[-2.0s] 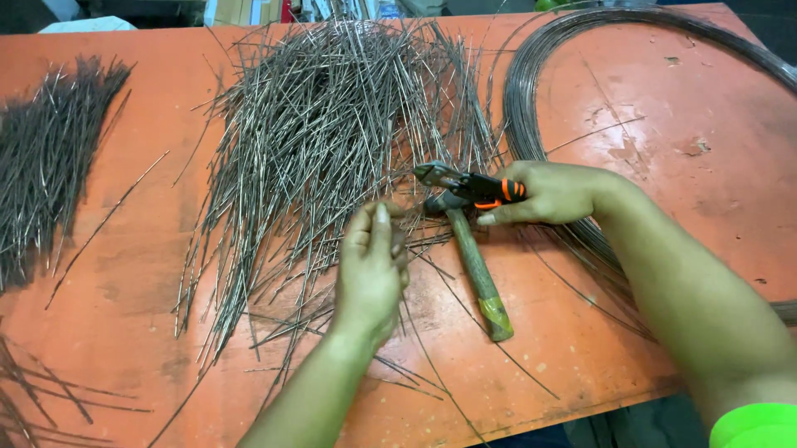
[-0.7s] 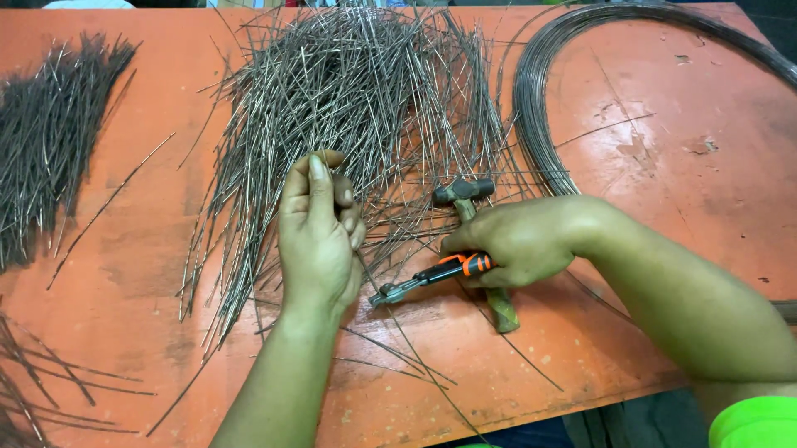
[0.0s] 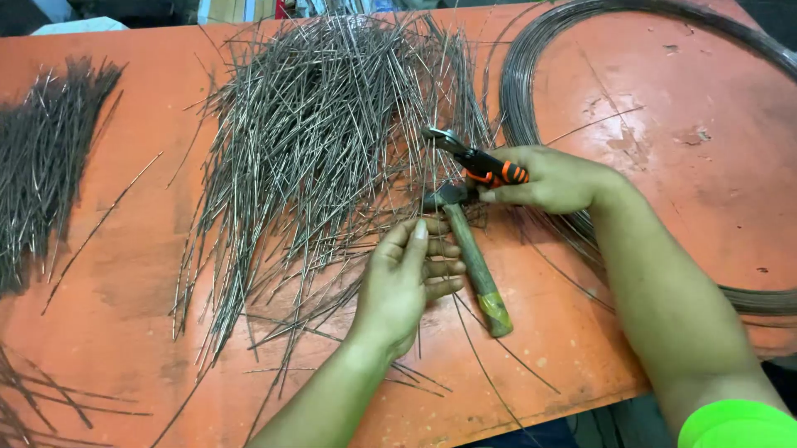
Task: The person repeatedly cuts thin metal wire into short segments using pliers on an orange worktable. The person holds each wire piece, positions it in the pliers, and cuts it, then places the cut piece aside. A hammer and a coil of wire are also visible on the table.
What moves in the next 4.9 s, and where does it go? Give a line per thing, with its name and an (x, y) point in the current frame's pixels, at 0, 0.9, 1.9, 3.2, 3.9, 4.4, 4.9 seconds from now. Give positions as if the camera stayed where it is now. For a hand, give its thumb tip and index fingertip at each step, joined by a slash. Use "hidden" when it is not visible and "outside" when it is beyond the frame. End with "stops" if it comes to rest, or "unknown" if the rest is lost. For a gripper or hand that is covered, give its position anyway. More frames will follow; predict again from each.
orange and black cutting pliers: (476, 161) (463, 181) (436, 275) (451, 162) (453, 167) (453, 214) (439, 254)
long thin wire strand: (468, 339) (423, 341) (430, 349) (481, 330) (457, 343) (450, 328) (453, 336)
short straight wire piece: (421, 217) (367, 199) (294, 173) (408, 217) (408, 222) (314, 186) (283, 175)
left hand: (420, 228)/(442, 226) (364, 209)/(385, 208) (299, 184)/(313, 184) (406, 224)/(426, 223) (405, 237)/(426, 239) (311, 190)/(331, 188) (282, 182)/(302, 179)
right hand: (484, 200)/(477, 189) (480, 218)/(491, 216) (475, 288)/(467, 286) (468, 194)/(457, 182) (476, 204)/(479, 197) (472, 239)/(470, 223) (467, 270)/(464, 258)

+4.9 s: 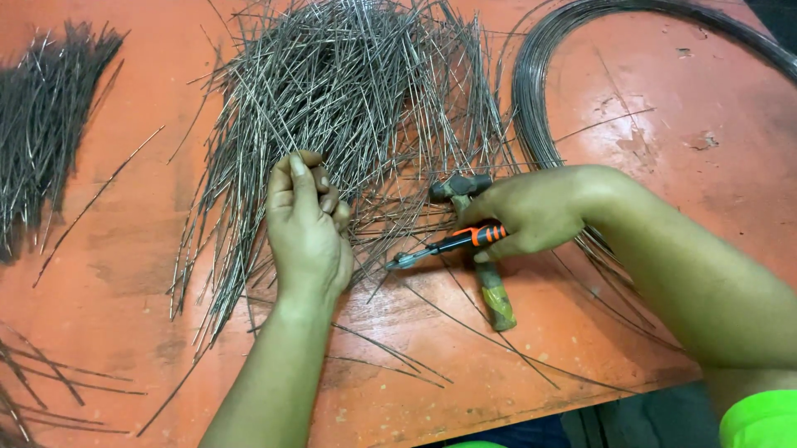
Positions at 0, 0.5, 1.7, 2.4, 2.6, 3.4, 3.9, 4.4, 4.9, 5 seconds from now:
orange and black cutting pliers: (448, 244) (438, 250) (467, 154) (468, 182) (463, 237) (448, 247) stops
long thin wire strand: (461, 326) (458, 329) (532, 332) (482, 327) (493, 329) (487, 329) (482, 332) (470, 332) stops
short straight wire piece: (295, 153) (300, 153) (438, 218) (353, 175) (325, 162) (310, 155) (308, 155) (321, 162) stops
left hand: (294, 160)/(314, 159) (297, 158)/(318, 158) (438, 228)/(459, 225) (351, 181)/(371, 180) (322, 167)/(343, 166) (306, 160)/(329, 158) (306, 162)/(327, 158) (319, 165)/(341, 163) stops
right hand: (477, 261)/(473, 249) (475, 268)/(465, 246) (482, 187)/(467, 172) (481, 219)/(481, 206) (484, 262)/(475, 245) (486, 264)/(472, 243) (494, 252)/(471, 247) (500, 247)/(477, 248) (503, 240)/(479, 248) (501, 246)/(478, 250)

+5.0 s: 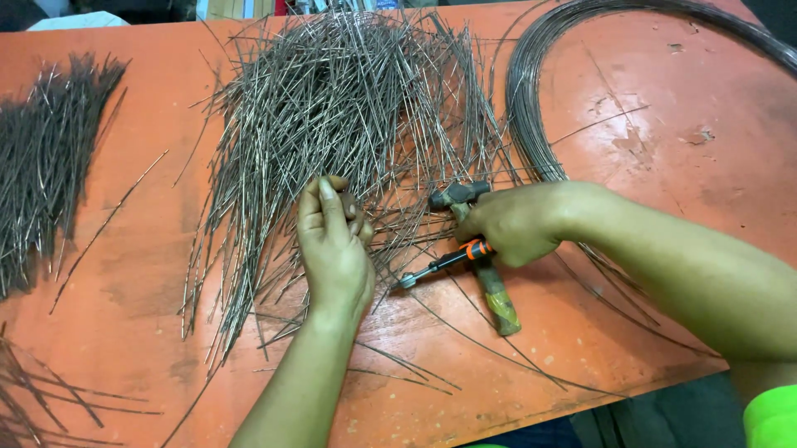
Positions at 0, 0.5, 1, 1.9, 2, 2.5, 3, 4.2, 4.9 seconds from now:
orange and black cutting pliers: (450, 259) (442, 265) (439, 251) (426, 291) (428, 295) stops
long thin wire strand: (473, 340) hidden hidden hidden hidden (537, 192) (519, 163) (521, 141) (510, 152)
short straight wire piece: (324, 178) (315, 176) (346, 183) (432, 212) (437, 223) (433, 207) (433, 203) (428, 207) (426, 209)
left hand: (321, 184)/(342, 181) (313, 184)/(333, 179) (345, 190)/(362, 184) (422, 229)/(429, 221) (432, 236)/(436, 230) (422, 227)/(426, 220) (423, 221)/(428, 214) (419, 224)/(427, 217) (423, 220)/(435, 209)
right hand: (500, 253)/(479, 257) (497, 257)/(460, 249) (475, 278)/(454, 229) (430, 327)/(433, 263) (434, 317)/(441, 274) (479, 214)/(485, 205) (508, 198)/(513, 189) (526, 157)/(508, 174) (512, 179)/(493, 137)

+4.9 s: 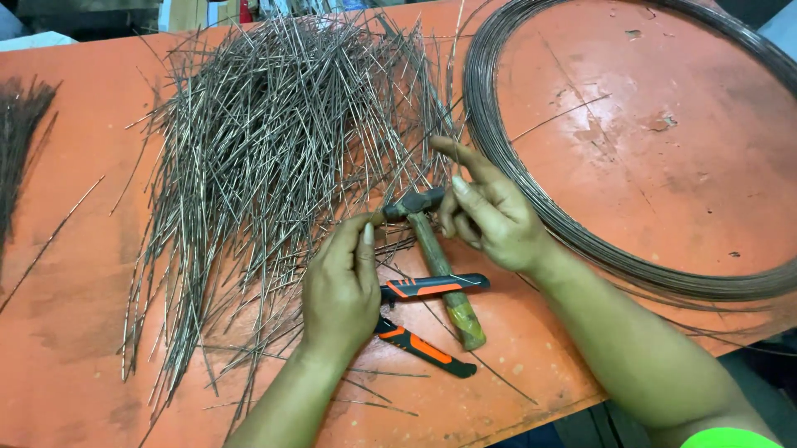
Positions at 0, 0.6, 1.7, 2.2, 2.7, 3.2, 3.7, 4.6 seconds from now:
long thin wire strand: (448, 156) (395, 248) (377, 277) (413, 277) (377, 259) (393, 264) (401, 261) (411, 252)
short straight wire piece: (370, 221) hidden (284, 190) hidden hidden hidden hidden hidden
left hand: (366, 234)/(380, 220) (374, 228)/(356, 187) (313, 202)/(292, 165) (414, 257)/(408, 241) (349, 214)/(350, 199) (405, 255)/(402, 268) (394, 264)/(400, 279) (432, 282)/(418, 293)
right hand: (457, 183)/(435, 140) (413, 260)/(385, 233) (403, 296)/(377, 268) (432, 191)/(418, 201) (395, 284)/(375, 255) (410, 192)/(396, 194) (392, 254)/(380, 244) (409, 193)/(392, 188)

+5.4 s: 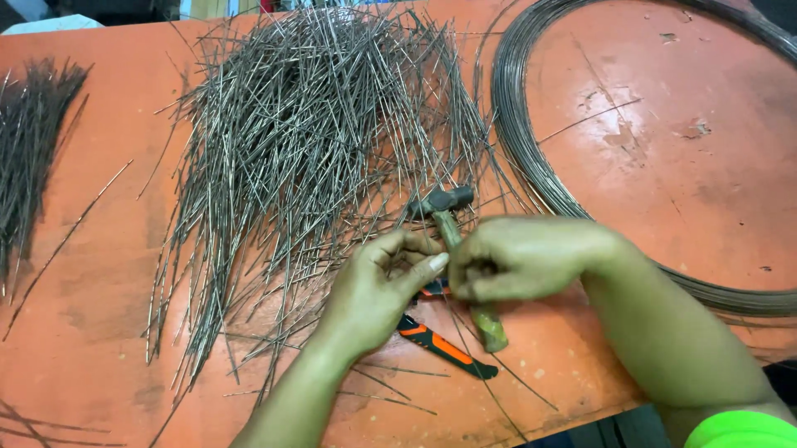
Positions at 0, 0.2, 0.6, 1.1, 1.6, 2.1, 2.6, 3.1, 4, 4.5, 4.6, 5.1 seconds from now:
long thin wire strand: (448, 276) (445, 249) (444, 252) (451, 262) (429, 258) (448, 247) (434, 257) (455, 250) (443, 270) (454, 262) (445, 263) (434, 284)
left hand: (440, 261)/(439, 252) (458, 281)/(457, 284) (419, 238)/(423, 231) (449, 274)/(451, 265) (413, 233)/(410, 208) (465, 274)/(453, 284) (423, 234)/(419, 217) (473, 295)/(463, 298) (451, 264)/(440, 272) (450, 264)/(441, 277) (418, 236)/(416, 234) (425, 246)/(428, 227)
right hand: (463, 291)/(464, 294) (451, 180)/(432, 178) (455, 281)/(450, 270) (460, 176)/(452, 199) (424, 310)/(449, 283) (443, 180)/(431, 165) (451, 321)/(448, 309) (461, 163)/(443, 174) (458, 274)/(462, 284) (441, 233)/(445, 226) (440, 269)/(448, 258) (444, 299)/(448, 303)

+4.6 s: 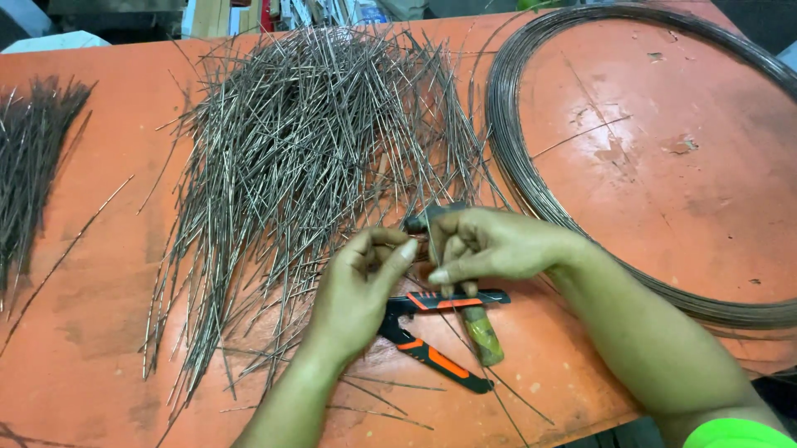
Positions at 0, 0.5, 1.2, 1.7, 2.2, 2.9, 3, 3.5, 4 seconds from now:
orange and black cutting pliers: (406, 324) (406, 324) (406, 324) (406, 324) (406, 324) (406, 324) (406, 324) (381, 332) (407, 289)
long thin wire strand: (440, 276) (428, 297) (414, 271) (410, 285) (420, 282) (394, 315) (393, 317) (407, 356) (396, 359)
left hand: (413, 249)/(411, 247) (420, 260)/(423, 241) (383, 230)/(391, 222) (403, 244)/(412, 219) (420, 259)/(424, 251) (348, 220)/(373, 205) (343, 219)/(369, 208) (342, 214)/(366, 199) (320, 205)/(345, 188)
right hand: (434, 282)/(443, 271) (438, 311)/(443, 315) (425, 266)/(422, 263) (417, 275)/(411, 267) (408, 254)/(399, 228) (391, 313)/(384, 294) (389, 309)/(382, 293) (422, 326)/(427, 292) (446, 288)/(446, 279)

